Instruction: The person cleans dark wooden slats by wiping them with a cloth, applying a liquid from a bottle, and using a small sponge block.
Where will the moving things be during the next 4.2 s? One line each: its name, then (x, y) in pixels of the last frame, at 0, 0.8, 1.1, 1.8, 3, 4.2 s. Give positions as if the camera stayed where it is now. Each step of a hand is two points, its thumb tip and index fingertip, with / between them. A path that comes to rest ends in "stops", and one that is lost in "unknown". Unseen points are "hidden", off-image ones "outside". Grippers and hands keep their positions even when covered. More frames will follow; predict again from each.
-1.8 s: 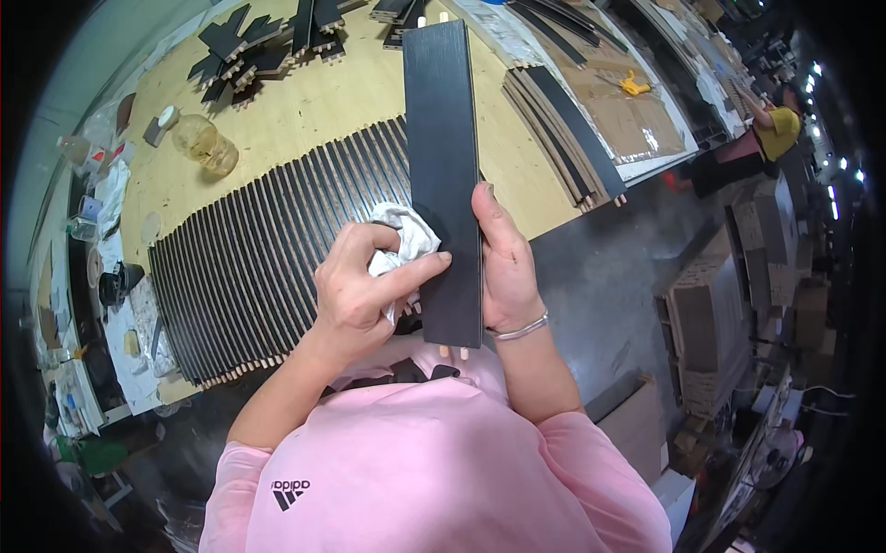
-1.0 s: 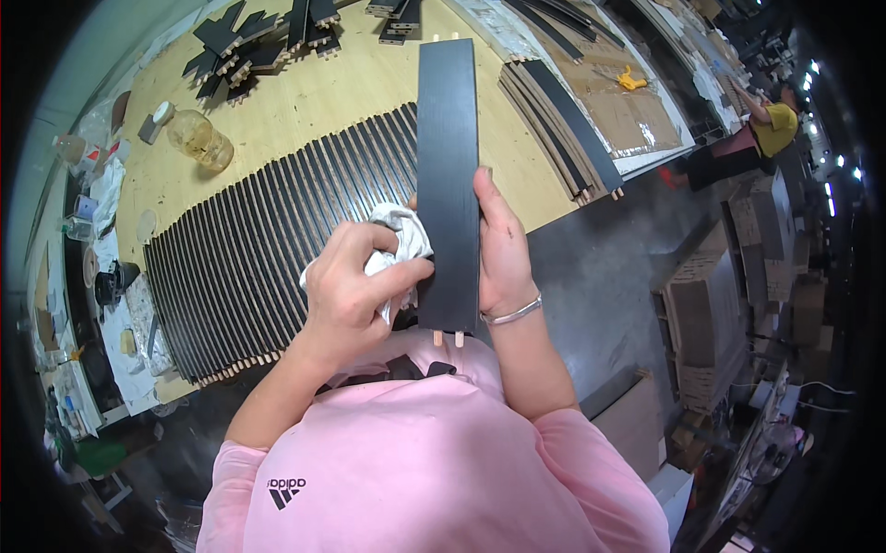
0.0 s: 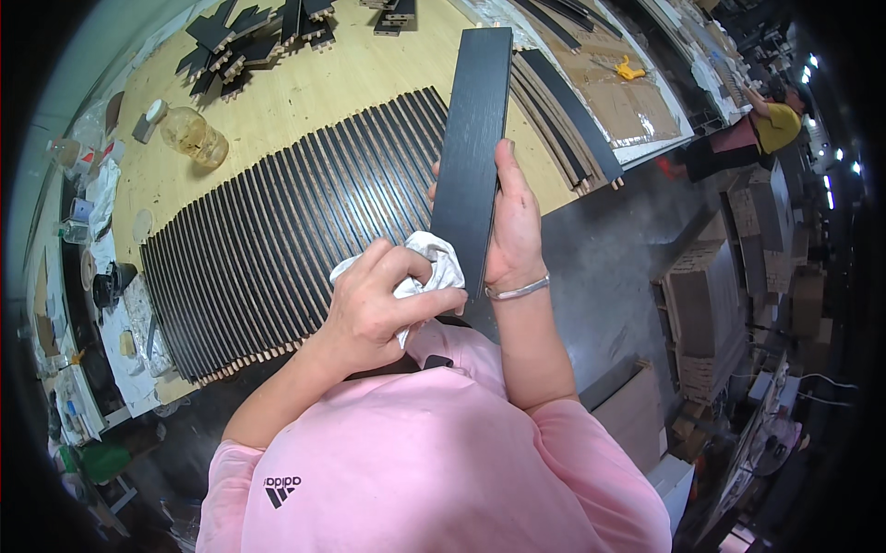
dark wooden slat with dowels: (472, 159) (472, 165) (489, 175) (491, 176) (510, 184) (375, 150)
stained white cloth: (426, 268) (417, 270) (412, 266) (396, 254) (390, 267) (380, 289)
left hand: (423, 311)/(455, 299) (409, 317)/(445, 299) (433, 309)/(443, 291) (423, 283)/(423, 274) (458, 286)/(453, 280) (382, 306)/(382, 285)
right hand: (510, 145)/(457, 152) (506, 145)/(457, 151) (531, 153)/(483, 152) (526, 159)/(494, 160) (538, 165)/(503, 165) (397, 117)/(367, 145)

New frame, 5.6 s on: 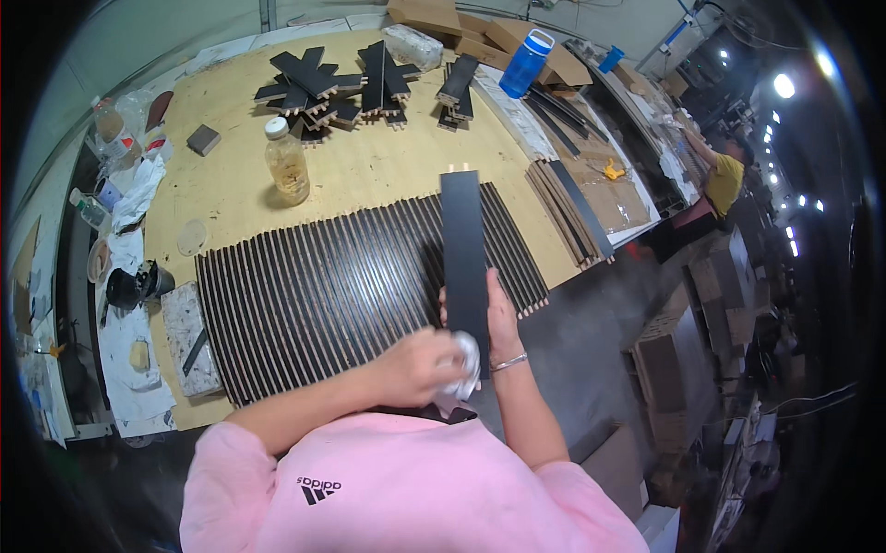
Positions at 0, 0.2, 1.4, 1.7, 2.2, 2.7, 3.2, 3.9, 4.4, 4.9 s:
dark wooden slat with dowels: (465, 270) (487, 266) (387, 275) stops
stained white cloth: (464, 366) (390, 328) (389, 261) (374, 259) (432, 260) (401, 295) (310, 307) (265, 296) (288, 286) (290, 292)
clear bottle of yellowish liquid: (287, 165) (287, 165) (287, 165) (287, 165) (287, 165) (287, 165) (287, 165) (294, 226) (352, 221) (351, 219)
left hand: (437, 376)/(465, 368) (385, 306)/(398, 299) (271, 223)/(297, 215) (294, 221)/(327, 216) (364, 296)/(363, 234) (380, 316)/(388, 287) (301, 328)/(302, 305) (246, 286)/(241, 262) (255, 266)/(275, 249) (254, 273)/(279, 260)
right hand: (495, 268)/(449, 284) (512, 260)/(462, 273) (508, 242)/(514, 225) (408, 268)/(402, 251) (470, 227)/(447, 214) (450, 217)/(425, 206) (320, 202)/(335, 170) (309, 247)/(293, 197) (365, 226)/(341, 206) (366, 222)/(344, 205)

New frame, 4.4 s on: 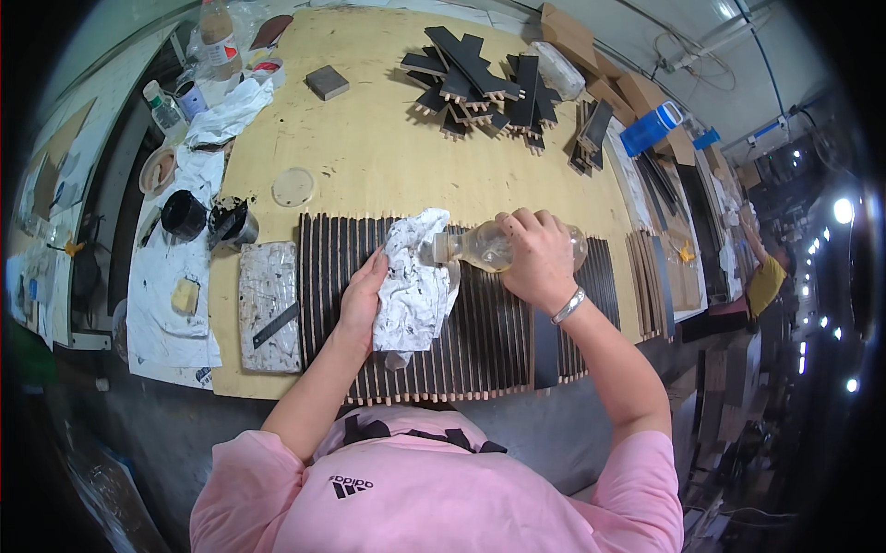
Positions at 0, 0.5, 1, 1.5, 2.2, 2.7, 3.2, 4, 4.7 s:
dark wooden slat with dowels: (544, 332) (544, 332) (544, 332) (544, 332) (574, 330) (574, 341) (575, 319) (581, 319) (588, 353)
stained white cloth: (415, 286) (414, 292) (388, 299) (359, 315) (511, 271) (499, 243) (493, 303) (481, 228) (532, 383)
clear bottle of yellowish liquid: (509, 247) (512, 246) (471, 191) (429, 156) stops
left hand: (386, 255)/(406, 241) (379, 260)/(407, 253) (348, 272)/(376, 259) (318, 298)/(344, 285) (513, 300)/(535, 288) (503, 272)/(521, 255) (511, 343)/(530, 343) (508, 213)/(515, 206) (535, 375)/(553, 377)
right hand: (516, 255)/(502, 227) (520, 253)/(507, 228) (463, 207)/(477, 174) (433, 186)/(456, 153) (513, 359)/(543, 345) (506, 354)/(531, 346) (501, 356)/(527, 347) (520, 360)/(539, 346) (552, 379)/(536, 369)

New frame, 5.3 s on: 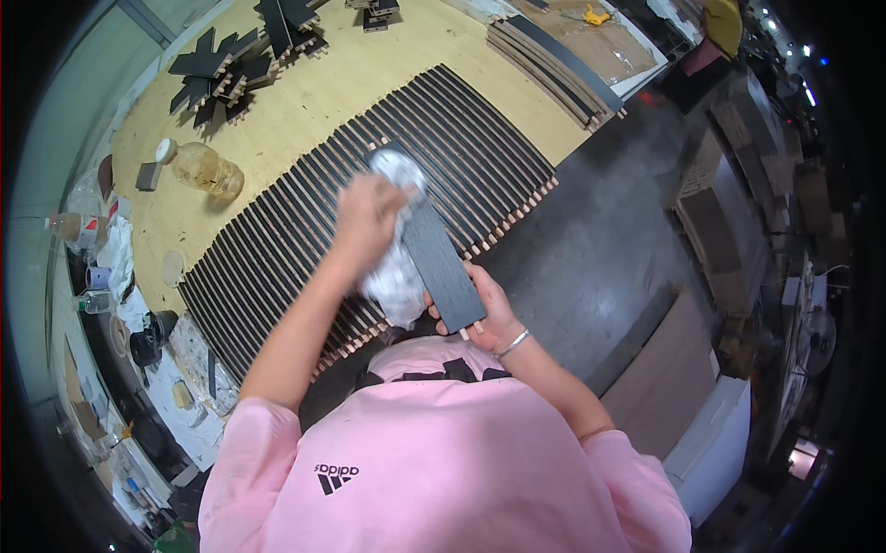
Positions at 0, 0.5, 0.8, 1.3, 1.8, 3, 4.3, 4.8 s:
dark wooden slat with dowels: (429, 238) (416, 221) (453, 193) (398, 193) (407, 188) (311, 246) (399, 246) (388, 244)
stained white cloth: (396, 242) (441, 254) (465, 283) (321, 257) stops
small yellow sponge block: (181, 395) (181, 395) (181, 395) (181, 395) (181, 395) (220, 362) (318, 383) (310, 376)
left hand: (396, 204)/(409, 196) (426, 272)/(448, 261) (443, 318)/(468, 305) (305, 210)/(310, 181) (340, 241)/(358, 221) (227, 385)/(199, 364) (321, 404)/(313, 390) (312, 397)/(306, 386)
right hand: (465, 264)/(432, 273) (470, 261)/(439, 270) (491, 216)/(454, 229) (473, 215)/(430, 246) (423, 263)/(398, 199) (304, 228)/(296, 236) (402, 227)/(380, 213) (394, 228)/(370, 220)

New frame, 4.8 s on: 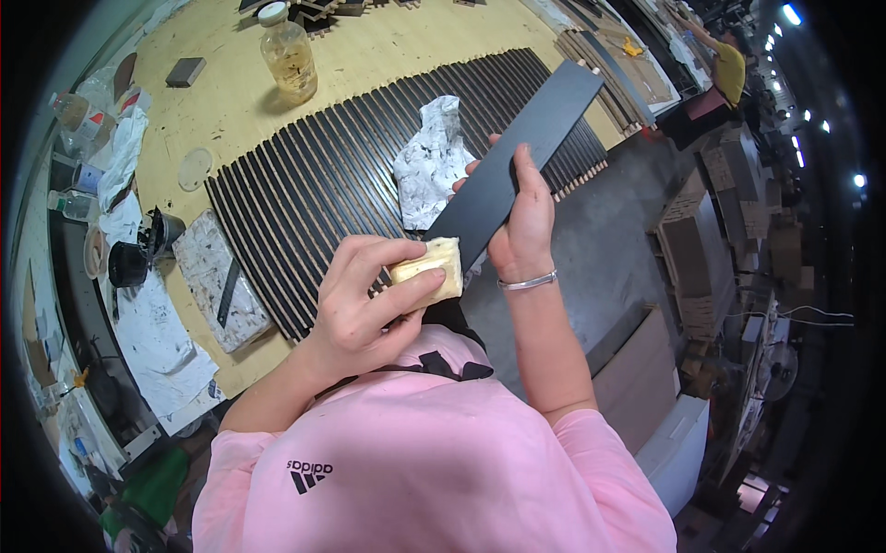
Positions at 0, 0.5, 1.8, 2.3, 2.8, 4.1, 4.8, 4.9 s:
dark wooden slat with dowels: (512, 163) (502, 168) (488, 174) (491, 175) (539, 184) (542, 188) (536, 193) (529, 190)
small yellow sponge block: (428, 271) (412, 253) (424, 247) (437, 278) (446, 312) (442, 275) (402, 247) (393, 243)
left hand: (409, 304)/(437, 274) (397, 293)/(427, 263) (404, 278)/(433, 246) (409, 298)/(442, 268) (422, 337)/(453, 302) (408, 302)/(447, 276) (366, 276)/(391, 238) (361, 276)/(383, 235)
right hand: (529, 147)/(496, 139) (514, 145)/(479, 144) (505, 145)/(470, 158) (511, 148)/(476, 162) (570, 162)/(531, 155) (571, 174)/(525, 157) (560, 184)/(511, 171) (549, 196)/(499, 185)

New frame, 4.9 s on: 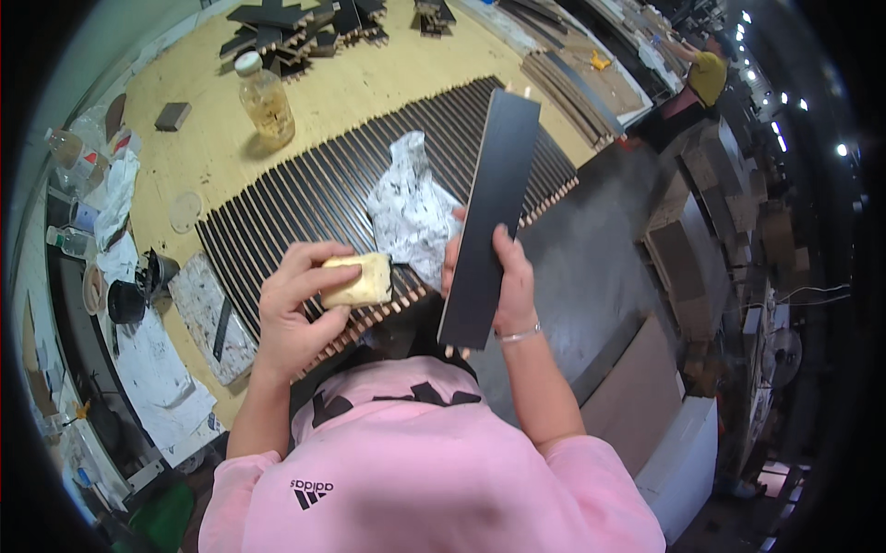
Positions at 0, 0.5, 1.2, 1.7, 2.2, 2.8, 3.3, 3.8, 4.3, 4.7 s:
dark wooden slat with dowels: (493, 217) (460, 237) (493, 214) (499, 212) (492, 232) (541, 235) (539, 236) (519, 216) (553, 239) (582, 274)
small yellow sponge block: (357, 279) (351, 269) (387, 293) (410, 297) (318, 257) (148, 333) (161, 365) stops
flat dark scraper blade: (221, 329) (221, 329) (221, 329) (221, 329) (221, 329) (221, 329) (224, 323) (254, 352) (530, 287) (579, 280)
left hand: (340, 310)/(355, 271) (341, 303)/(348, 259) (373, 323)/(390, 288) (399, 328)/(422, 304) (308, 294)/(310, 257) (158, 342)/(142, 338) (217, 332)/(206, 320) (255, 366)/(243, 350) (493, 301)/(499, 289) (544, 294)/(550, 286)
right hand: (512, 221)/(464, 215) (455, 277)/(441, 249) (529, 182)/(476, 168) (532, 181)/(482, 171) (525, 195)/(485, 187) (559, 205)/(520, 194) (562, 204)/(522, 195) (547, 185)/(522, 183) (577, 211)/(558, 208) (608, 252)/(592, 247)

